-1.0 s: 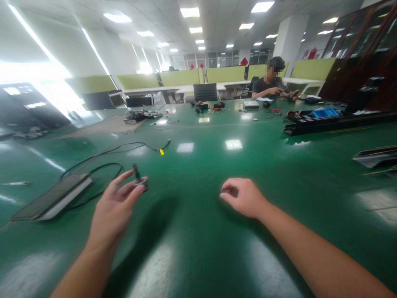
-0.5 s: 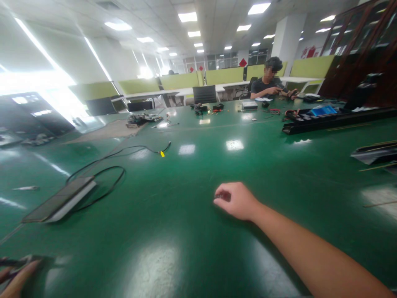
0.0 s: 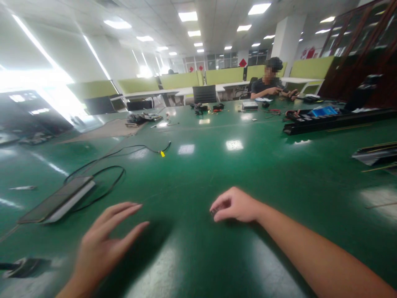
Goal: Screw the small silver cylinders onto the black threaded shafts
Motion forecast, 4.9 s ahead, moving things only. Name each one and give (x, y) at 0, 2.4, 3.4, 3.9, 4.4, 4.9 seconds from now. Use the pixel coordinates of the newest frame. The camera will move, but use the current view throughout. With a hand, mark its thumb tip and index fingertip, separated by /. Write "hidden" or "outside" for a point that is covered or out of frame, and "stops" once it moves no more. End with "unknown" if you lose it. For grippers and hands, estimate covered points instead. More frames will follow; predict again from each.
black threaded shaft with gray cylindrical head: (22, 267) (121, 204) (207, 194) (208, 195) stops
small silver cylinder: (213, 212) hidden (225, 193) (227, 195) (228, 198) (229, 199)
left hand: (140, 225)/(137, 210) (134, 207)/(130, 196) (214, 203)/(213, 194) stops
right hand: (213, 222)/(210, 212) (212, 220)/(205, 215) (221, 204)/(216, 194) (222, 203)/(216, 196) (221, 204)/(216, 201) (221, 203)/(217, 201)

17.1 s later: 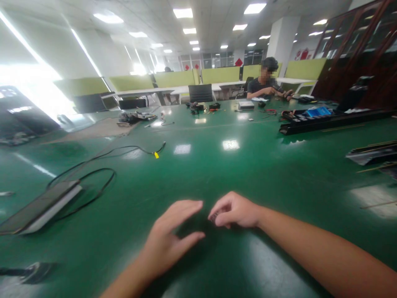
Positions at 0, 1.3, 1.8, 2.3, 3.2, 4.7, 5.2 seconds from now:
black threaded shaft with gray cylindrical head: (30, 272) (30, 272) (93, 235) (125, 215) (208, 202) stops
small silver cylinder: (216, 214) hidden hidden hidden (223, 200) stops
right hand: (213, 225)/(208, 220) (210, 230)/(204, 227) (210, 232)/(204, 227) (211, 228)/(207, 221) (217, 210)/(212, 194) (214, 207)/(212, 204) (214, 207)/(214, 205)

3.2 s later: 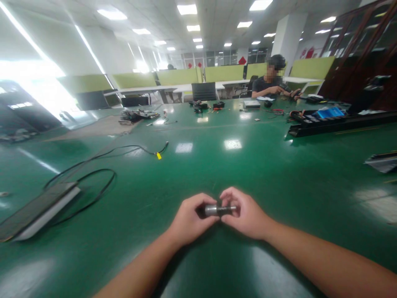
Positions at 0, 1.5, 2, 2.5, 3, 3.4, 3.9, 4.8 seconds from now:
right hand: (226, 219)/(221, 201) (223, 216)/(221, 212) (223, 216)/(222, 213) (224, 217)/(224, 213) stops

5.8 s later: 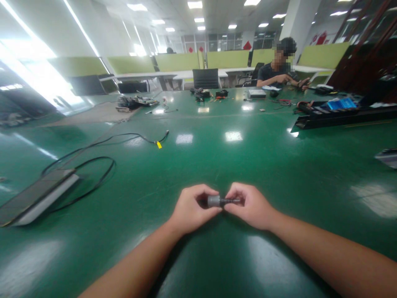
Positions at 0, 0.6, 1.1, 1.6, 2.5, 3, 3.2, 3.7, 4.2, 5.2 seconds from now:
black threaded shaft with gray cylindrical head: (219, 201) (218, 199) (217, 198) (218, 198) (217, 197) (217, 196) (216, 196) (215, 196) stops
left hand: (221, 209)/(219, 197) (221, 208)/(218, 196) (221, 207)/(217, 195) (221, 206)/(217, 194) (221, 206)/(217, 194) (220, 204)/(216, 192) (220, 204)/(216, 192) (219, 203)/(215, 191) stops
right hand: (227, 207)/(229, 204) (226, 205)/(229, 202) (226, 204)/(229, 200) (226, 203)/(229, 200) (227, 203)/(229, 200) (227, 202)/(230, 199) (228, 202)/(231, 198) stops

